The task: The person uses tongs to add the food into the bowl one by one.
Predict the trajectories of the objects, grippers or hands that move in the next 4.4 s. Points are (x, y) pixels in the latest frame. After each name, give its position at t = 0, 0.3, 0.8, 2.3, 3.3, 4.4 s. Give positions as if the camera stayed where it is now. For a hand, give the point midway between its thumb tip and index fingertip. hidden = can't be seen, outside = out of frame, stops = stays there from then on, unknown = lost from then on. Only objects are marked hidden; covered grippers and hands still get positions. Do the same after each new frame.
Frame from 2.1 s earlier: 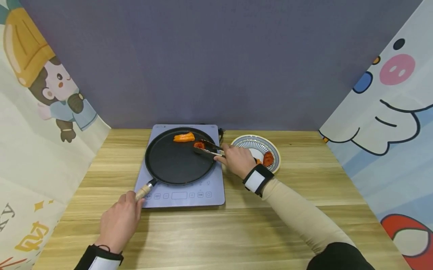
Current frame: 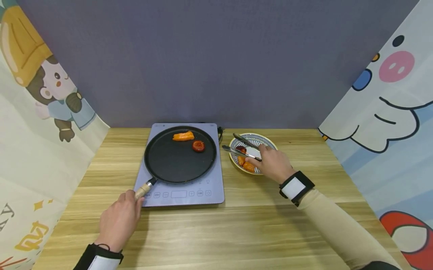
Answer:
metal tongs: (248, 150) (252, 152) (262, 155) (278, 161) (276, 161) (275, 159)
right hand: (256, 157) (262, 160) (270, 162) (288, 170) (284, 168) (284, 167)

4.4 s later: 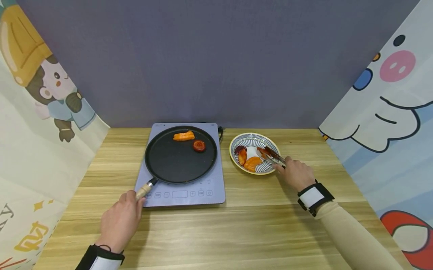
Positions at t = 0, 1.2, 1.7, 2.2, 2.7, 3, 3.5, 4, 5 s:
metal tongs: (276, 159) (276, 159) (275, 159) (275, 159) (274, 159) (274, 159) (274, 158) (273, 155) (256, 145)
reddish-brown chicken wing: (265, 154) (264, 154) (264, 153) (264, 153) (264, 153) (263, 153) (263, 152) (262, 149) (243, 139)
right hand: (285, 167) (286, 168) (285, 168) (285, 168) (285, 168) (284, 168) (285, 167) (284, 164) (267, 153)

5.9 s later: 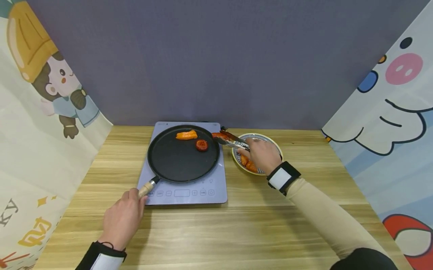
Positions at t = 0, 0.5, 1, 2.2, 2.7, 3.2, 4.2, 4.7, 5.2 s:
metal tongs: (234, 142) (216, 141) (199, 143) (183, 145) (184, 146) (183, 146) (194, 145) (203, 146) (214, 145)
reddish-brown chicken wing: (221, 136) (202, 136) (182, 140) (169, 143) stops
right hand: (246, 150) (227, 147) (209, 148) (191, 151) (192, 151) (192, 152) (201, 152) (211, 150) (223, 149)

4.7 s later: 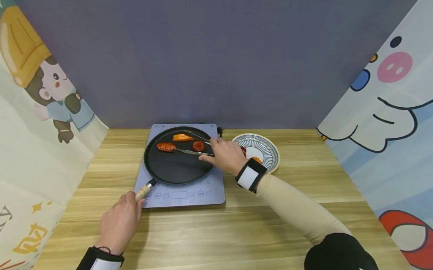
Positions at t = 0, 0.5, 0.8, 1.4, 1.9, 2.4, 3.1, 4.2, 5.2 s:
metal tongs: (200, 147) (211, 146) (219, 147) (226, 147) (236, 146) (249, 147) (262, 153) (267, 164) (273, 162)
right hand: (208, 151) (219, 150) (225, 149) (235, 153) (246, 151) (259, 152) (274, 160) (277, 167) (283, 166)

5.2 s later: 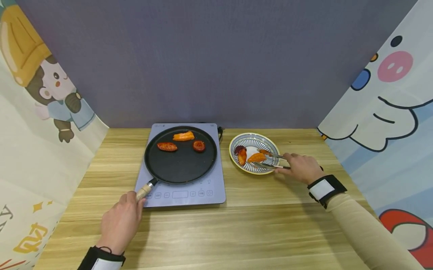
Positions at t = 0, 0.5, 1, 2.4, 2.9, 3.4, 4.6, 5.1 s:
metal tongs: (273, 161) (274, 161) (275, 161) (275, 161) (275, 160) (271, 159) (271, 157) (270, 153)

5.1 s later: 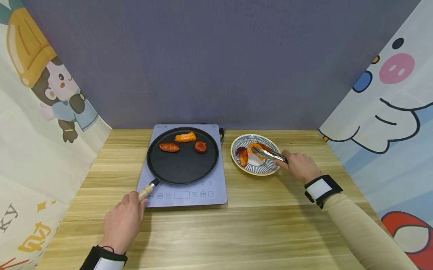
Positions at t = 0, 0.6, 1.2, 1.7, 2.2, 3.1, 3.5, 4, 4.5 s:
metal tongs: (271, 154) (261, 148) (247, 147) (235, 148) (226, 150) (213, 157) stops
orange salmon slice: (256, 150) (245, 144) (231, 142) (219, 145) (211, 147) (196, 155) (194, 156) stops
right hand: (283, 162) (271, 154) (258, 155) (248, 157) (239, 159) (225, 164) (221, 165) stops

